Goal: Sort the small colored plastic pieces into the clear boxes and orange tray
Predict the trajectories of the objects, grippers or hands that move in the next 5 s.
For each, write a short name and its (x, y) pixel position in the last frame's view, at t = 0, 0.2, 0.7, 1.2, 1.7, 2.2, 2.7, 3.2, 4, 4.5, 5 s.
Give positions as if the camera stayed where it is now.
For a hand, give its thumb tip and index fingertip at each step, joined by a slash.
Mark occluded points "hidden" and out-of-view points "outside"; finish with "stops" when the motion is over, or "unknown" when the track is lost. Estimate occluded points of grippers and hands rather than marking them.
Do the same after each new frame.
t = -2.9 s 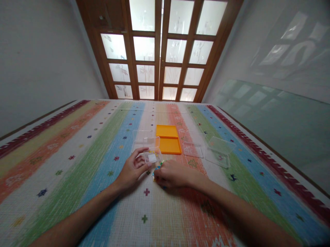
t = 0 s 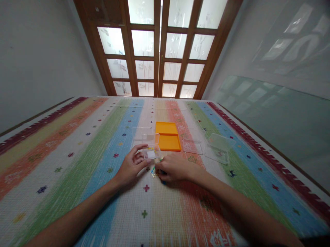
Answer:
small clear hinged plastic box: (151, 154) (151, 154) (151, 154) (151, 154) (154, 160) (154, 160) (150, 153) (151, 153) (152, 157) (154, 161) (152, 153)
left hand: (151, 160)/(148, 147) (151, 160)/(148, 147) (151, 160)/(148, 147) (151, 160)/(148, 147) (156, 169)/(156, 154) (156, 168)/(155, 153) (152, 159)/(147, 146) (152, 160)/(148, 147) (155, 164)/(151, 151) (158, 170)/(155, 154) (153, 160)/(147, 147)
right hand: (162, 175)/(160, 175) (161, 176)/(161, 175) (160, 178)/(160, 175) (160, 173)/(161, 169) (159, 161)/(158, 157) (160, 161)/(156, 157) (158, 178)/(159, 177) (157, 177)/(155, 173) (157, 161)/(157, 157) (156, 160)/(156, 159) (158, 165)/(157, 165)

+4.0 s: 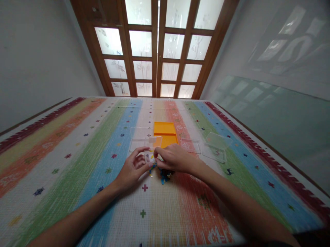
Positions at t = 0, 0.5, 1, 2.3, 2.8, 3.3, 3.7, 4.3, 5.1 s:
pile of small colored plastic pieces: (164, 174) (164, 174) (164, 174) (164, 174) (164, 174) (164, 174) (164, 174) (164, 174) (169, 167)
left hand: (153, 164)/(150, 150) (156, 170)/(154, 154) (151, 160)/(145, 147) (156, 169)/(153, 150) (152, 162)/(146, 145) stops
right hand: (155, 160)/(155, 156) (155, 160)/(154, 159) (156, 165)/(155, 164) (158, 160)/(158, 160) (168, 153)/(167, 155) (173, 169)/(168, 170) (180, 167)/(176, 169) (181, 167)/(176, 170) (172, 179)/(164, 178)

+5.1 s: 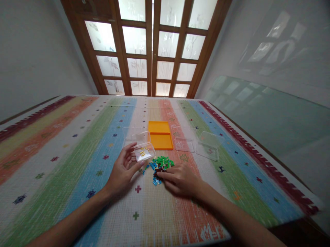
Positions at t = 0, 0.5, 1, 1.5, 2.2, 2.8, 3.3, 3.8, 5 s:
right hand: (165, 179)/(158, 178) (167, 176)/(160, 175) (166, 177)/(157, 172) (163, 173)/(162, 172) (160, 174)/(158, 164) (162, 172)/(160, 163) (164, 179)/(157, 171) (161, 183)/(155, 164) (174, 170)/(173, 168)

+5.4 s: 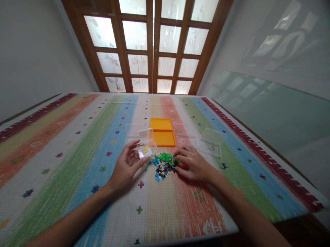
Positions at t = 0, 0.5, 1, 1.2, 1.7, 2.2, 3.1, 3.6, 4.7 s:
right hand: (176, 167)/(175, 165) (172, 173)/(168, 170) (171, 174)/(167, 171) (171, 173)/(168, 171) (172, 176)/(167, 173) (172, 178)/(165, 173) (168, 182)/(161, 171) (165, 187)/(158, 172) (177, 161)/(172, 160)

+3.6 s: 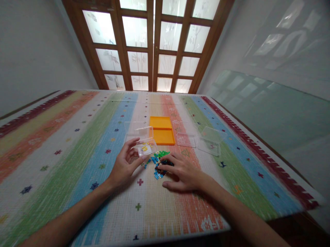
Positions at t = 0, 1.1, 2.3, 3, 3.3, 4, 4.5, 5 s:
right hand: (164, 185)/(157, 170) (176, 159)/(172, 158) (171, 176)/(164, 174) (168, 176)/(163, 171) (166, 174)/(163, 169) (166, 175)/(163, 170) (165, 175)/(164, 171) (166, 173)/(163, 166)

